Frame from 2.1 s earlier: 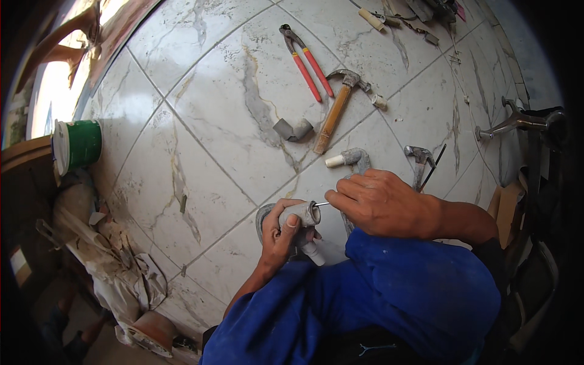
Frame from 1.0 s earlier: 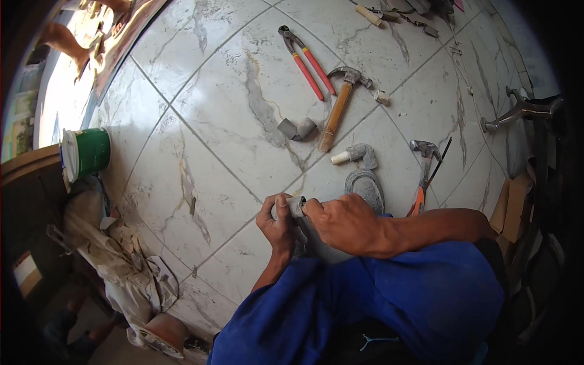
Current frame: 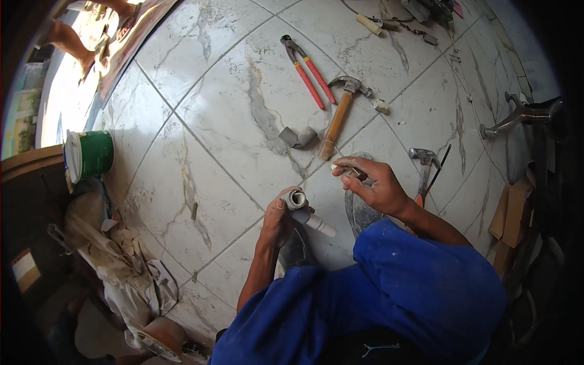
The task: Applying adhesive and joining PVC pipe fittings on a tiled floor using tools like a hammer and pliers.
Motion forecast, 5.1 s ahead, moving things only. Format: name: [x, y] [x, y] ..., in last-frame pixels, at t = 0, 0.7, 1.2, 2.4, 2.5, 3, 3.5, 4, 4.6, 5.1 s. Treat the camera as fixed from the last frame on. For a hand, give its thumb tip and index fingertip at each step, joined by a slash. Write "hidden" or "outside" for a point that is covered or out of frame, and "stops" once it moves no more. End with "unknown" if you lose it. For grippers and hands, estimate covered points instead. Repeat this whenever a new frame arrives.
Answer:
grey PVC elbow with long white pipe stub: [306, 214] [315, 190] [334, 193] [348, 192] stops
long metal nail: [348, 169] [332, 175] [341, 172] [349, 203] [349, 203] [349, 204] [348, 204] [347, 204] [347, 200] [346, 199]
claw hammer with orange grip: [423, 184] [423, 184] [423, 184] [423, 184] [423, 184] [423, 184] [423, 184] [423, 184] [428, 190] [464, 212]
left hand: [278, 194]/[301, 187] [313, 200]/[308, 176] [333, 210]/[331, 193] [338, 206]/[346, 198] [338, 206]/[346, 199] [340, 205]/[346, 198] [343, 207]/[349, 198] [344, 204]/[346, 200] stops
right hand: [347, 175]/[339, 158] [339, 166]/[334, 169] [346, 167]/[347, 166] [348, 204]/[354, 199] [348, 205]/[354, 199] [349, 205]/[353, 199] [350, 205]/[353, 200] [400, 173]/[402, 162] [425, 188]/[429, 189] [452, 203]/[454, 205]

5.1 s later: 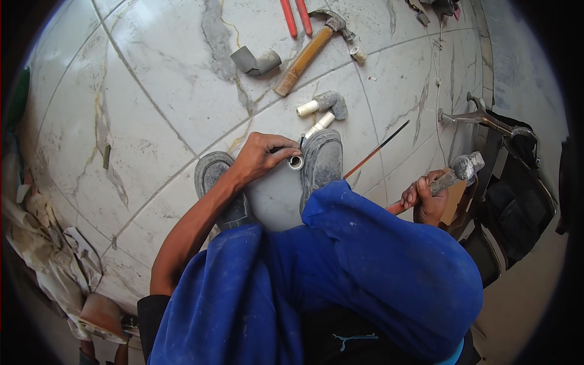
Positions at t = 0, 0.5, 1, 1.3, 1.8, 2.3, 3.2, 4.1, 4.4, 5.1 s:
grey PVC elbow with long white pipe stub: [304, 142] [304, 142] [304, 142] [304, 142] [304, 142] [304, 142] [304, 142] [297, 133] [295, 135] [296, 138]
long metal nail: [300, 146] [300, 149] [302, 153] hidden hidden hidden hidden [263, 131] [270, 137] [266, 146]
claw hammer with orange grip: [434, 187] [394, 173] [375, 170] [368, 167] [382, 186] [358, 183] [379, 157] [343, 124] [334, 121] [319, 110]
left hand: [296, 151]/[298, 147] [295, 155]/[297, 149] [296, 158]/[299, 151] [297, 159]/[299, 152] [295, 163]/[299, 152] [293, 164]/[300, 152] [304, 166]/[308, 154] [274, 125]/[282, 131] [268, 129]/[278, 132] [284, 145]/[290, 146]
right hand: [425, 175]/[423, 177] [384, 181]/[390, 161] [365, 182]/[369, 153] [363, 181]/[366, 157] [369, 196]/[369, 174] [361, 194]/[362, 175] [367, 160]/[370, 155] [330, 125]/[336, 109] [319, 120]/[328, 103] [309, 113]/[313, 96]

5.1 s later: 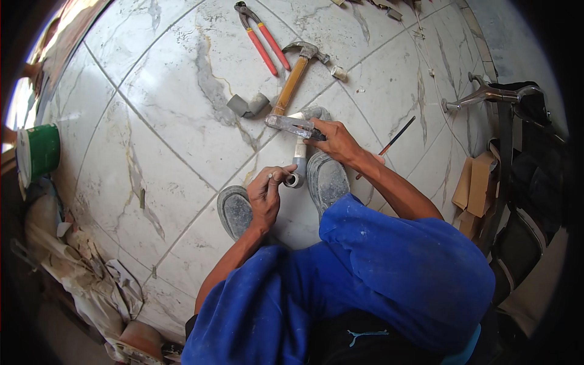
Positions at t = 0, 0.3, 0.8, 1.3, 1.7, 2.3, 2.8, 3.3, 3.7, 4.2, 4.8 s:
grey PVC elbow with long white pipe stub: [299, 164] [296, 162] [260, 180] [255, 187] [265, 195] [262, 198] [261, 199] [256, 200] [257, 204] [260, 202] [260, 200]
long metal nail: [272, 176] [312, 182] [291, 192] [257, 194] [254, 200] [262, 205] [264, 208] [259, 208] [263, 212] [268, 207] [262, 203]
claw hammer with orange grip: [316, 135] [310, 134] [275, 152] [268, 172] [261, 178] [267, 187] [262, 190] [254, 191] [255, 194] [259, 190] [262, 187]
left hand: [287, 172]/[293, 172] [310, 184]/[313, 177] [289, 195]/[291, 187] [264, 189]/[262, 186] [261, 193]/[259, 192] [263, 206]/[263, 199] [271, 218]/[270, 210] [263, 212]/[262, 205] [268, 222]/[267, 213] [279, 214]/[282, 207] [269, 219]/[269, 212]
right hand: [307, 139]/[306, 123] [294, 136]/[291, 119] [264, 156]/[249, 145] [261, 180]/[257, 164] [256, 187]/[248, 172] [271, 201]/[256, 182] [268, 205]/[260, 182] [265, 206]/[256, 185] [265, 206]/[256, 186] [269, 204]/[256, 187] [268, 209]/[257, 185]

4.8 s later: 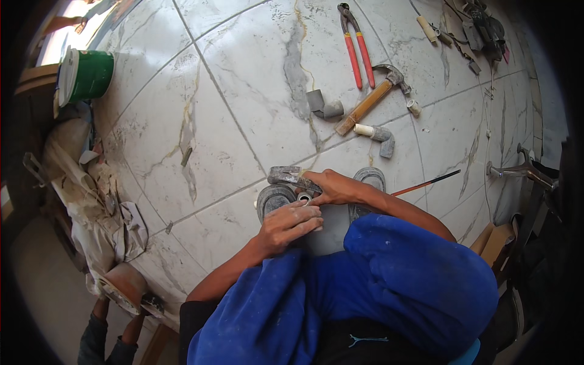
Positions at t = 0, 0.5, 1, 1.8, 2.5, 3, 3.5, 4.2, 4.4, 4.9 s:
grey PVC elbow with long white pipe stub: [302, 197] [255, 203] stops
long metal nail: [308, 203] [288, 198] [294, 201] hidden hidden hidden hidden hidden hidden hidden
claw hammer with orange grip: [308, 186] [346, 166] [350, 168] [346, 207] [348, 209] [352, 220] [352, 218] [361, 171] [362, 178] [352, 201]
left hand: [309, 221]/[311, 215] [289, 193]/[291, 191] [296, 194]/[299, 194] [294, 198]/[293, 196] [300, 203]/[300, 197] [300, 204]/[301, 196] [299, 199]/[303, 190] [311, 204]/[304, 185] [310, 199]/[301, 182] [302, 195]/[300, 187]
right hand: [307, 209]/[303, 182] [336, 183]/[331, 159] [342, 183]/[338, 158] [349, 218]/[345, 194] [360, 219]/[350, 199] [360, 225]/[353, 206] [363, 221]/[357, 203] [355, 186]/[354, 168] [354, 193]/[353, 174] [357, 211]/[350, 188]

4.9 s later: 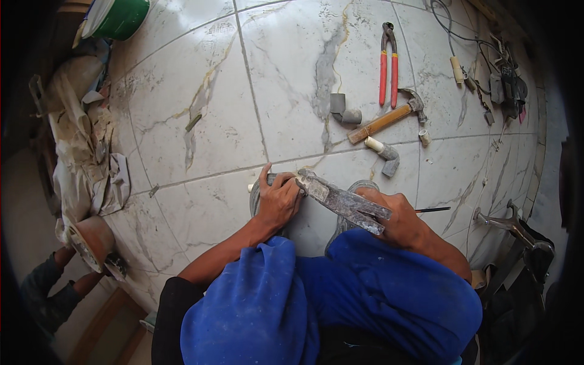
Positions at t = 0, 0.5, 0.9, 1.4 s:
claw hammer with orange grip: [353, 206] [368, 225] [369, 219] [372, 193]
right hand: [354, 217]/[355, 193] [359, 224]/[363, 206] [361, 222]/[362, 202] [359, 203]/[359, 189]

